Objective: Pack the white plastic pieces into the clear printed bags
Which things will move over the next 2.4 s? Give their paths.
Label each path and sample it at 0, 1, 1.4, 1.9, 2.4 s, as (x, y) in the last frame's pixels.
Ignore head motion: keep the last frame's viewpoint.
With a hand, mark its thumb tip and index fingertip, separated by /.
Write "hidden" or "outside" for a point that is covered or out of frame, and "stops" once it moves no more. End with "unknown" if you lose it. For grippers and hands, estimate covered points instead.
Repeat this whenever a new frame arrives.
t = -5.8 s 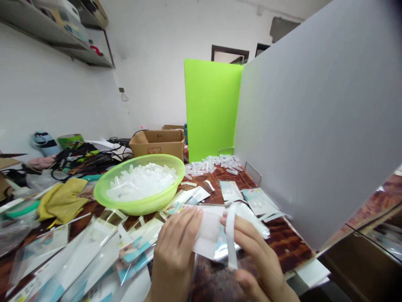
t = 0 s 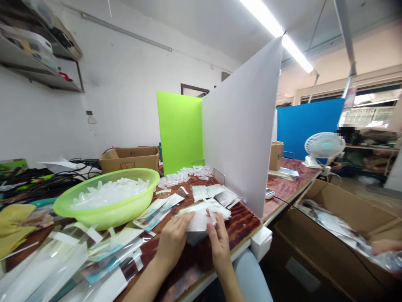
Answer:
clear printed bag: (199, 221) (197, 237) (203, 243) (198, 251) (199, 227)
left hand: (184, 225)/(194, 214) (179, 234)/(194, 223) (184, 236)/(200, 226) (190, 235)/(194, 228) (182, 225)/(179, 210)
right hand: (209, 225)/(209, 212) (203, 255)/(199, 234) (206, 256)/(207, 231) (210, 260)/(206, 246) (231, 190)/(226, 188)

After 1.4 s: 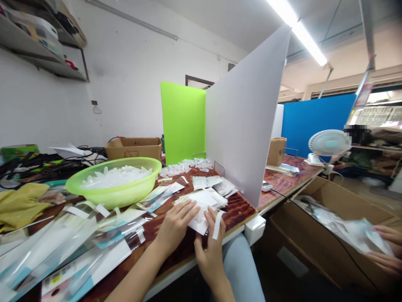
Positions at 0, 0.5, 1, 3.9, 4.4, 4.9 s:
clear printed bag: (200, 216) (194, 221) (197, 205) hidden (151, 162) (151, 162)
bunch of white plastic pieces: hidden hidden hidden hidden (141, 128) (155, 156)
left hand: (184, 215)/(199, 208) (189, 215)/(193, 209) (182, 206)/(180, 193) unknown
right hand: (203, 233)/(205, 212) (206, 236)/(203, 222) (230, 177)/(225, 175) unknown

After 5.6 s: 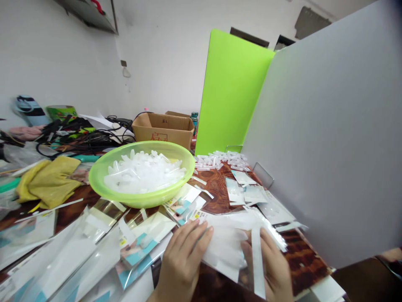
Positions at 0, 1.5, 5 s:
clear printed bag: (225, 250) (231, 260) (229, 220)
bunch of white plastic pieces: (227, 247) (222, 254) hidden
left hand: (193, 247)/(213, 231) (205, 258)/(218, 239) unknown
right hand: (250, 250)/(241, 239) (265, 254)/(266, 222) (162, 160)/(164, 158)

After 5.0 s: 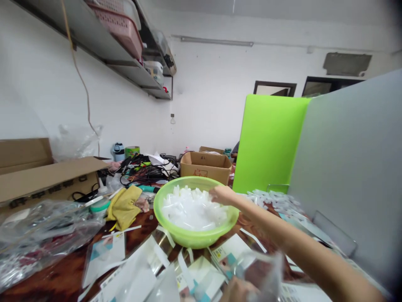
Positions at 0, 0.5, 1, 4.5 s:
clear printed bag: hidden (257, 289) outside outside
bunch of white plastic pieces: (210, 198) (234, 225) outside outside

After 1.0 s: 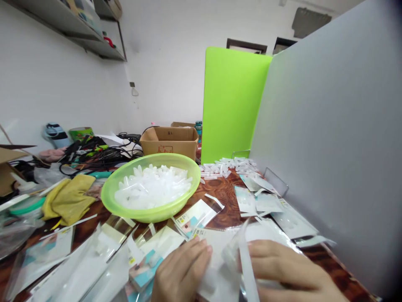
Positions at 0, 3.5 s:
bunch of white plastic pieces: (231, 258) (220, 264)
left hand: (202, 278)/(210, 253) (210, 275)/(213, 256)

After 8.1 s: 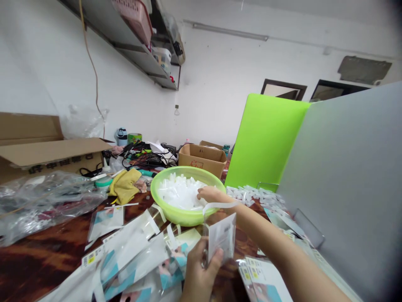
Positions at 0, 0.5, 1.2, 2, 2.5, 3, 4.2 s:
clear printed bag: (220, 237) (216, 234) (235, 255) (238, 266) (233, 268) (235, 269) (249, 283)
bunch of white plastic pieces: (200, 200) (265, 240) (248, 255) (249, 275) (236, 267) (235, 266) hidden
left hand: (219, 247)/(219, 246) (215, 245)/(214, 233) (212, 256)/(228, 245) (220, 267)/(234, 256) (221, 267)/(235, 254) (226, 272)/(232, 249) (237, 285)/(248, 272)
right hand: (196, 200)/(197, 200) (297, 252)/(284, 239) (260, 284)/(250, 281) (258, 286)/(257, 278) (250, 278)/(248, 261) (249, 276)/(250, 255) (266, 279)/(270, 249)

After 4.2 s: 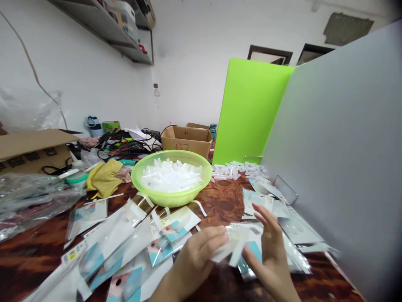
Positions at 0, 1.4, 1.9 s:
right hand: (244, 241)/(248, 215) (191, 162)/(193, 164) (192, 174)/(192, 171)

